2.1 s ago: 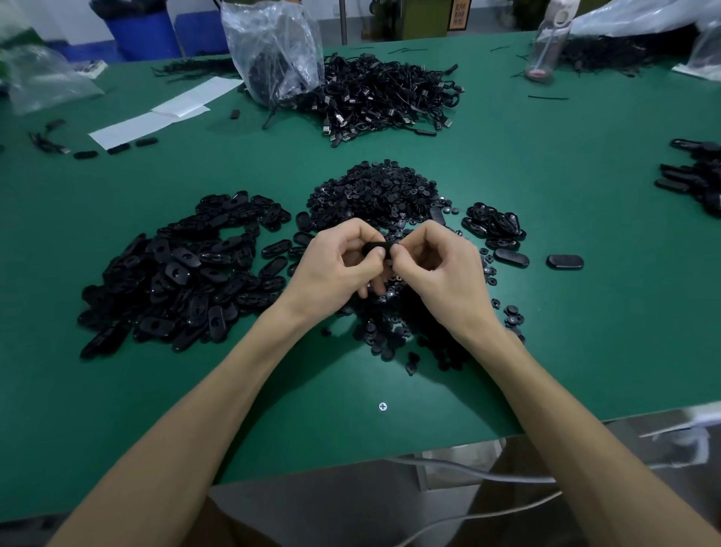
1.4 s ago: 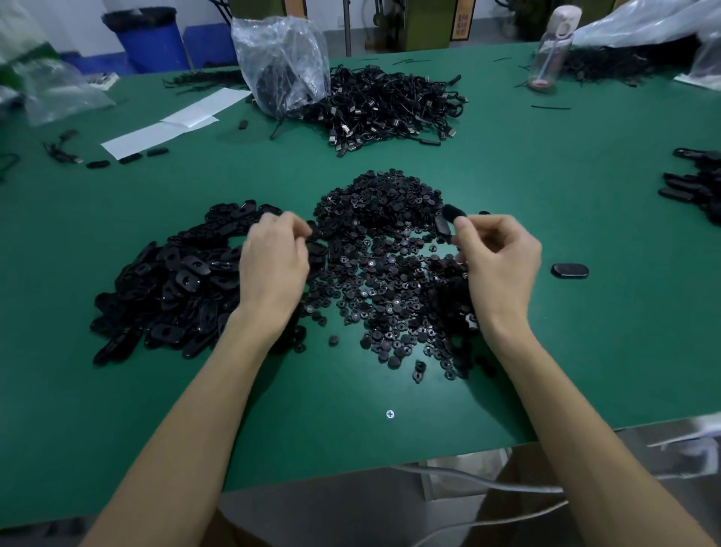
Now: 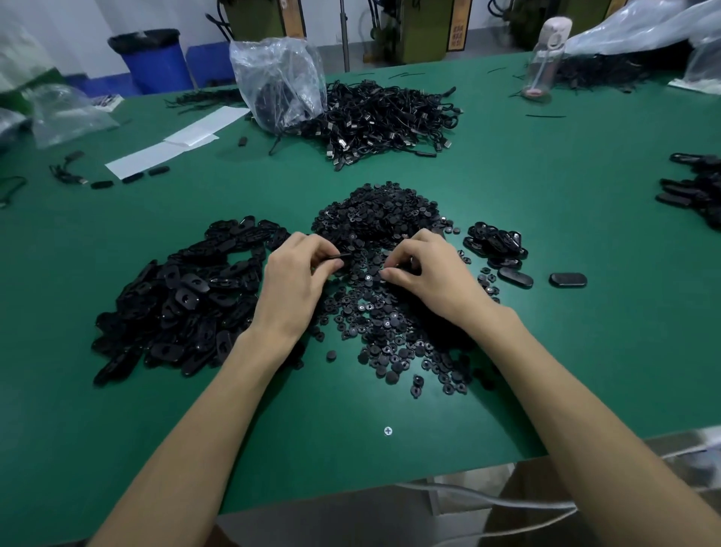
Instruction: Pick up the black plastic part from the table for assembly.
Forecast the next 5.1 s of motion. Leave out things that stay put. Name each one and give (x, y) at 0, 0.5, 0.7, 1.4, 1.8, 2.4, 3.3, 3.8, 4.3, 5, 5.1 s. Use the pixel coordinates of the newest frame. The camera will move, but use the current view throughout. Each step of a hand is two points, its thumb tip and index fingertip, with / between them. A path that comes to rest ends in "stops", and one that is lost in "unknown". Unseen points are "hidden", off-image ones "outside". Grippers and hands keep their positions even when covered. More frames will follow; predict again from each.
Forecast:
black oval plastic shell: (339, 257) (346, 251) (351, 256) (361, 260) (360, 255) (360, 261) (360, 252) (373, 257) stops
left hand: (338, 263)/(336, 255) (348, 256)/(343, 254) (355, 251)/(348, 251) (362, 267)/(358, 257) (366, 268)/(364, 242) (364, 266)/(363, 255) (352, 252)/(338, 249) (363, 257)/(356, 257) (368, 260)/(360, 260) stops
right hand: (380, 271)/(386, 266) (379, 272)/(387, 255) (383, 270)/(389, 267) (406, 248)/(403, 243) (391, 245)/(392, 228) (389, 246)/(385, 227) (381, 253)/(378, 234) (376, 260)/(393, 252) (380, 259)/(394, 253) (378, 262)/(392, 258) (383, 263)/(390, 259)

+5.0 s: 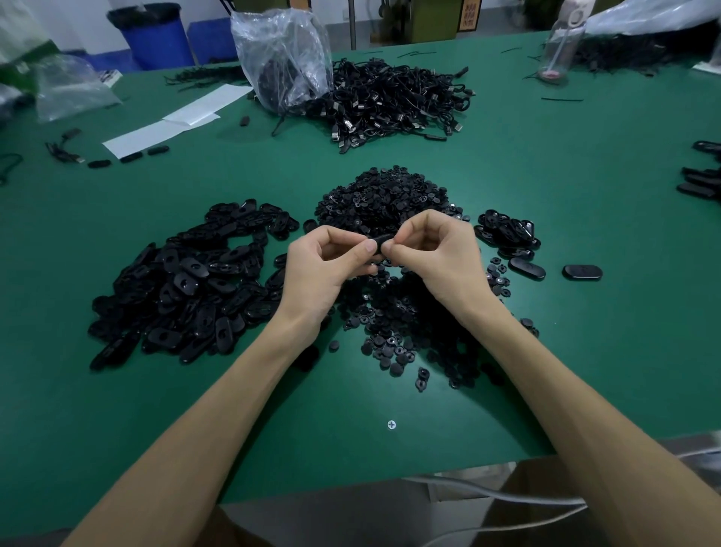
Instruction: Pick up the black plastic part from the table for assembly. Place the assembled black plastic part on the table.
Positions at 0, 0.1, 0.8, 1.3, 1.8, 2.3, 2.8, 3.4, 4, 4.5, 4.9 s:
black oval plastic shell: (381, 242) (380, 246) (363, 236) (377, 235) (380, 238) (371, 247) (380, 241) (479, 212) hidden hidden hidden
black oval plastic shell: hidden hidden hidden hidden hidden hidden hidden hidden (340, 231) (359, 235) (359, 239)
left hand: (372, 245)/(363, 246) (374, 248)/(365, 247) (358, 244)/(354, 233) (367, 244)/(366, 233) (374, 249)/(372, 237) (370, 259)/(375, 246) (374, 253)/(374, 237) (293, 245)/(277, 243) (352, 238)/(356, 225) (355, 243)/(352, 232) (350, 231)/(365, 231)
right hand: (385, 250)/(399, 245) (389, 251)/(397, 247) (382, 251)/(364, 238) (390, 237)/(385, 227) (384, 242)/(388, 237) (377, 254)/(385, 250) (384, 247)/(390, 243) (483, 216)/(484, 213) (399, 247)/(403, 228) (388, 263)/(384, 251) (403, 258)/(394, 242)

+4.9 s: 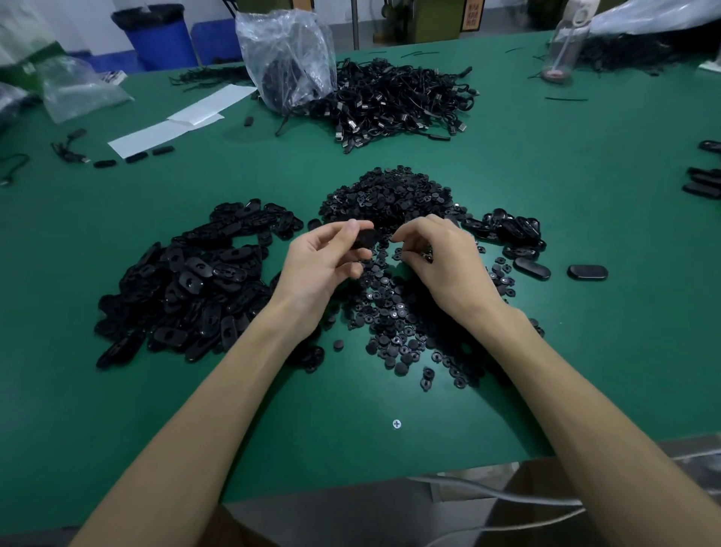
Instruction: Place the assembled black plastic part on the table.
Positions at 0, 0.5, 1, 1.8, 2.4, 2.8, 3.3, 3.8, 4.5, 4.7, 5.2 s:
black oval plastic shell: (364, 238) (375, 244) (372, 244) (364, 239) (363, 234) (376, 233) (384, 237) (379, 234) (379, 232) (380, 234) (380, 240)
left hand: (355, 230)/(370, 230) (368, 252)/(370, 234) (371, 258)/(371, 232) (368, 244)/(374, 229) (361, 231)/(357, 221) (365, 231)/(360, 232) (377, 243)/(368, 246) (379, 244)/(380, 225) (368, 234)/(376, 224) (368, 235)/(375, 228) (373, 242)/(375, 230)
right hand: (407, 257)/(398, 242) (409, 246)/(406, 234) (394, 245)/(395, 228) (398, 235)/(385, 227) (383, 249)/(382, 243) (385, 241)/(401, 236) (389, 245)/(408, 240) (386, 241)/(406, 244) (387, 231)/(397, 240) (389, 232)/(397, 242) (391, 245)/(390, 240)

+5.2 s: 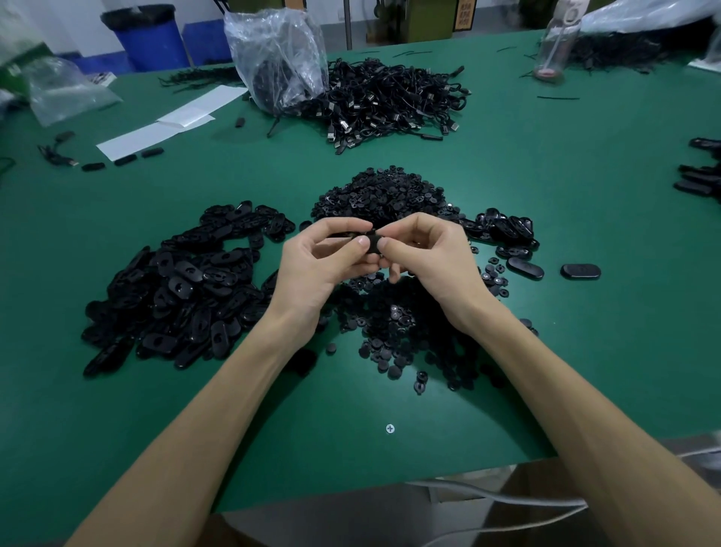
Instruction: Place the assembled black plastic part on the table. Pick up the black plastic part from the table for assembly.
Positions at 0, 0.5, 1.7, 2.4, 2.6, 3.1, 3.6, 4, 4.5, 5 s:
black oval plastic shell: (372, 241) (374, 250) (376, 237) (470, 224) hidden hidden hidden hidden hidden hidden
black oval plastic shell: hidden hidden hidden (323, 246) (326, 251) (349, 229) (364, 245) (363, 242) (367, 245) (363, 237)
left hand: (365, 244)/(367, 231) (370, 256)/(370, 243) (349, 237)/(353, 225) (326, 251)/(331, 236) (331, 252)/(333, 245) (348, 235)/(366, 221) (361, 246)/(366, 234) (361, 254)/(364, 232) (362, 260)/(370, 233) (360, 238)/(352, 229)
right hand: (383, 247)/(382, 242) (384, 252)/(386, 249) (396, 239)/(398, 234) (498, 225)/(489, 219) (426, 228)/(427, 220) (393, 258)/(397, 255) (401, 231)/(395, 227) (398, 231)/(391, 223) (391, 238)/(389, 234) (382, 246)/(382, 241)

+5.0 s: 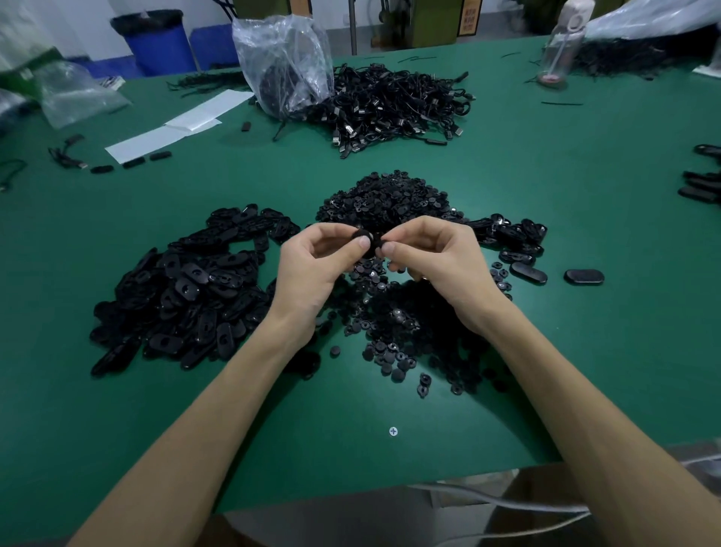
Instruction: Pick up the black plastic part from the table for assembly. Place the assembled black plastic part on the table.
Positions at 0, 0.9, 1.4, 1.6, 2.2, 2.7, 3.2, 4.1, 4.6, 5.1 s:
black oval plastic shell: (367, 241) (377, 242) (375, 245) (373, 244) (382, 244) (371, 256) (378, 250) hidden hidden hidden
black oval plastic shell: hidden hidden hidden hidden hidden hidden hidden hidden (355, 252) (373, 255)
left hand: (365, 242)/(357, 233) (375, 257)/(367, 247) (374, 256)/(367, 245) (371, 253)/(367, 243) (374, 255)/(371, 245) (372, 266)/(374, 255) (373, 258)/(374, 246) (324, 232)/(325, 215) (363, 242)/(368, 237) (365, 240)/(361, 243)
right hand: (386, 250)/(387, 246) (388, 251)/(391, 250) (385, 252)/(389, 252) (382, 253)/(381, 253) (390, 246)/(389, 246) (381, 260)/(387, 261) (389, 253)/(390, 252) (406, 245)/(411, 230) (398, 256)/(399, 255) (397, 238)/(392, 236)

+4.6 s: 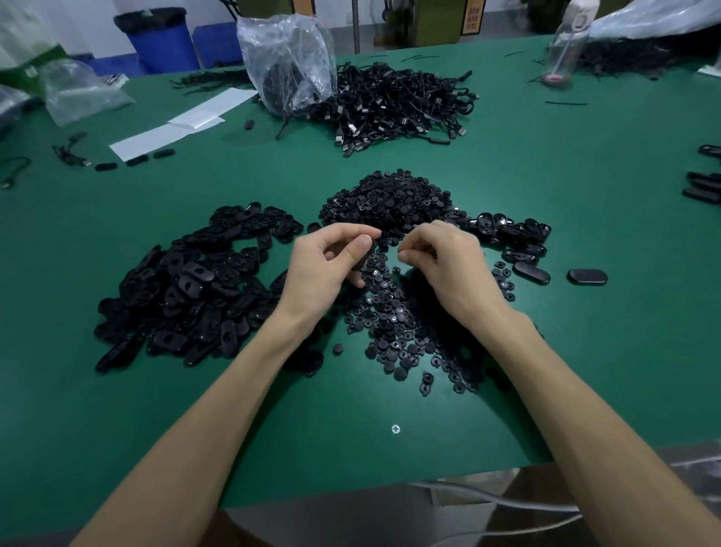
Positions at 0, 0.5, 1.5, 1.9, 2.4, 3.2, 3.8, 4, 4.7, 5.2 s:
black oval plastic shell: (358, 250) (377, 254) (378, 244) (378, 239) (369, 235) (384, 246) (373, 239) (371, 236) (371, 253) (380, 245)
left hand: (366, 241)/(371, 236) (368, 238)/(364, 241) (369, 246)/(371, 240) (370, 245)/(370, 232) (357, 234)/(351, 232) (376, 247)/(370, 250) (370, 249)/(368, 236) (362, 244)/(361, 231) (375, 260)/(376, 248) (374, 255)/(375, 238)
right hand: (401, 254)/(402, 253) (400, 237)/(396, 235) (387, 248)/(389, 233) (387, 243)/(389, 227) (388, 244)/(392, 228) (390, 247)/(407, 240) (385, 250)/(382, 244) (392, 245)/(386, 224) (382, 259)/(386, 257) (389, 252)/(391, 250)

